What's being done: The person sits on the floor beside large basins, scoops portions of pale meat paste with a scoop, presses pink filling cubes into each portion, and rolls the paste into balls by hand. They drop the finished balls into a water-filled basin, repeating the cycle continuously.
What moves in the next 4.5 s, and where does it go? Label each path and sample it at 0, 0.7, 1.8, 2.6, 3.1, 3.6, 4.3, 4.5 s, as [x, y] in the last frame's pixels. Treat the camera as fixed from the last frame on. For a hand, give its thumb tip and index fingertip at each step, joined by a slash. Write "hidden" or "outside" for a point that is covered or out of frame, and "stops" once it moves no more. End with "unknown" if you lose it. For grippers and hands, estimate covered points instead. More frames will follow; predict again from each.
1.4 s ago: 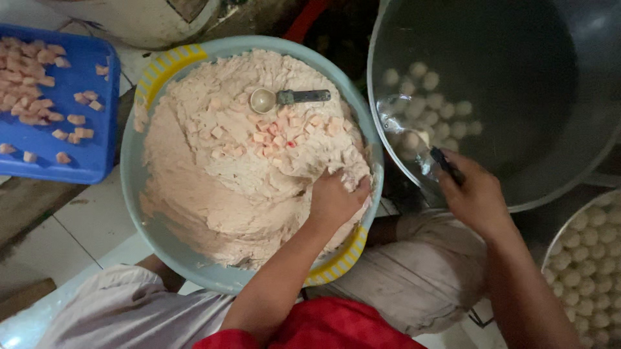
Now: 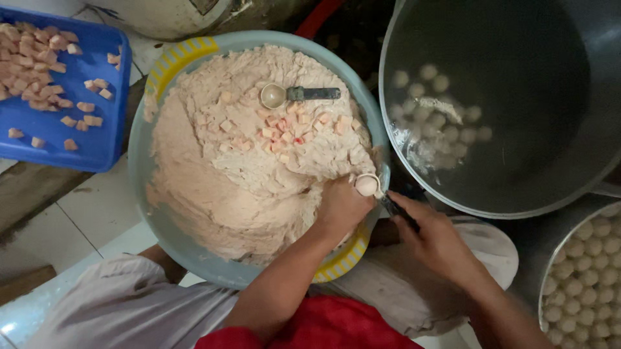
black-handled scoop coated in paste: [382, 197] [461, 128] [447, 141] [380, 199] [437, 169] [379, 200] [390, 193] [378, 203]
left hand: [372, 187]/[363, 183] [345, 209]/[325, 189] [328, 195]/[310, 191] [365, 188]/[349, 180] [366, 182]/[354, 184] [368, 190]/[353, 179] [368, 184]/[356, 182] [370, 190]/[361, 185]
right hand: [397, 221]/[391, 190] [460, 152]/[469, 139] [454, 163]/[463, 155] [396, 220]/[387, 196] [442, 191]/[445, 168] [398, 220]/[389, 198] [406, 216]/[403, 191] [394, 223]/[384, 198]

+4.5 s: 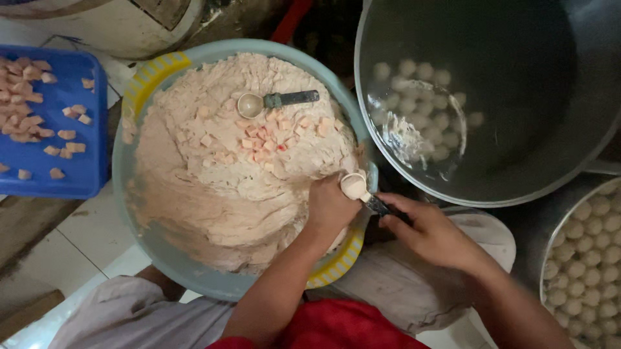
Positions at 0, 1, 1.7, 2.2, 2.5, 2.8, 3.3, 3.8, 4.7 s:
black-handled scoop coated in paste: [370, 200] [367, 205] [418, 125] [369, 187] [373, 186] [427, 146] [368, 194] [426, 147] [397, 164]
left hand: [362, 187]/[352, 183] [359, 189]/[352, 187] [348, 181]/[321, 168] [356, 179]/[346, 173] [355, 182]/[339, 173] [353, 174]/[342, 168] [359, 183]/[351, 179] [355, 178]/[339, 180] [357, 191]/[346, 178]
right hand: [387, 218]/[375, 194] [383, 225]/[371, 201] [430, 149]/[435, 128] [387, 208]/[381, 185] [393, 207]/[383, 185] [437, 162]/[437, 144] [385, 215]/[377, 189] [440, 168]/[439, 142] [413, 190]/[408, 165]

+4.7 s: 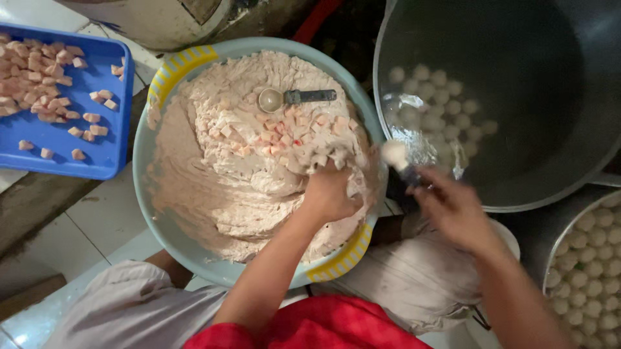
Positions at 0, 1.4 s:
black-handled scoop coated in paste: [405, 169] [435, 159]
right hand: [419, 195]/[416, 170] [446, 179]/[445, 156]

